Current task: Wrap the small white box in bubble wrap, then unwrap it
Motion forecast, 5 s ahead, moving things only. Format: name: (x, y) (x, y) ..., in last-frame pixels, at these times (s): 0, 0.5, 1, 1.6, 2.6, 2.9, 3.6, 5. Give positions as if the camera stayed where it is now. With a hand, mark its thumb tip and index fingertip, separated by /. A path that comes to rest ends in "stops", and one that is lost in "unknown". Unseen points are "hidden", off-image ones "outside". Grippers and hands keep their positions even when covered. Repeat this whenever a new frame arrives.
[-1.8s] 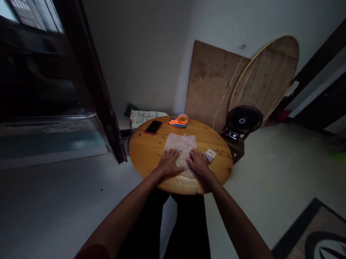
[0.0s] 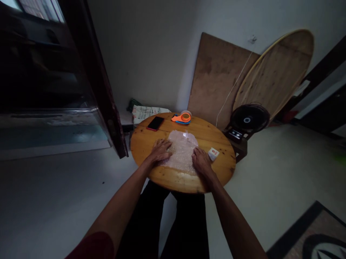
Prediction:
left hand: (170, 153)/(172, 143) (171, 153)/(172, 143) (171, 150)/(172, 144) (173, 150)/(172, 144) (172, 151)/(172, 144) (171, 151)/(172, 143) (179, 155)/(180, 148) (194, 167)/(197, 157)

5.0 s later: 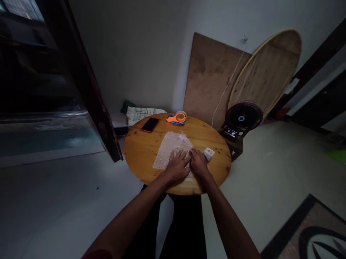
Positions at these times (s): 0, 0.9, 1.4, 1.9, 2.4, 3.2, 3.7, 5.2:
small white box: (209, 153) (209, 153) (207, 153) (180, 153) (188, 149) (180, 152) stops
right hand: (192, 156)/(190, 151) (198, 153)/(194, 148) (206, 156)/(208, 153) (181, 155)/(178, 149) (187, 149)/(187, 145) (180, 156)/(182, 145) stops

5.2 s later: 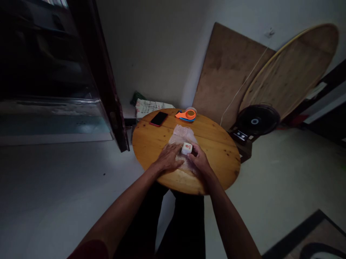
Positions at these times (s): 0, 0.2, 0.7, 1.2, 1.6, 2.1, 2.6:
bubble wrap sheet: (181, 147) (181, 147) (181, 147) (181, 147) (183, 151) (189, 144) (188, 144)
left hand: (182, 162)/(183, 144) (182, 162)/(183, 144) (182, 162)/(183, 144) (174, 169)/(175, 166) (175, 164)/(175, 167) (182, 145)/(182, 146) (185, 147)/(185, 142)
right hand: (188, 154)/(189, 143) (189, 152)/(192, 142) (200, 146)/(200, 142) (201, 146)/(200, 143) (201, 146)/(198, 144) (203, 146)/(198, 142) (195, 148)/(195, 147)

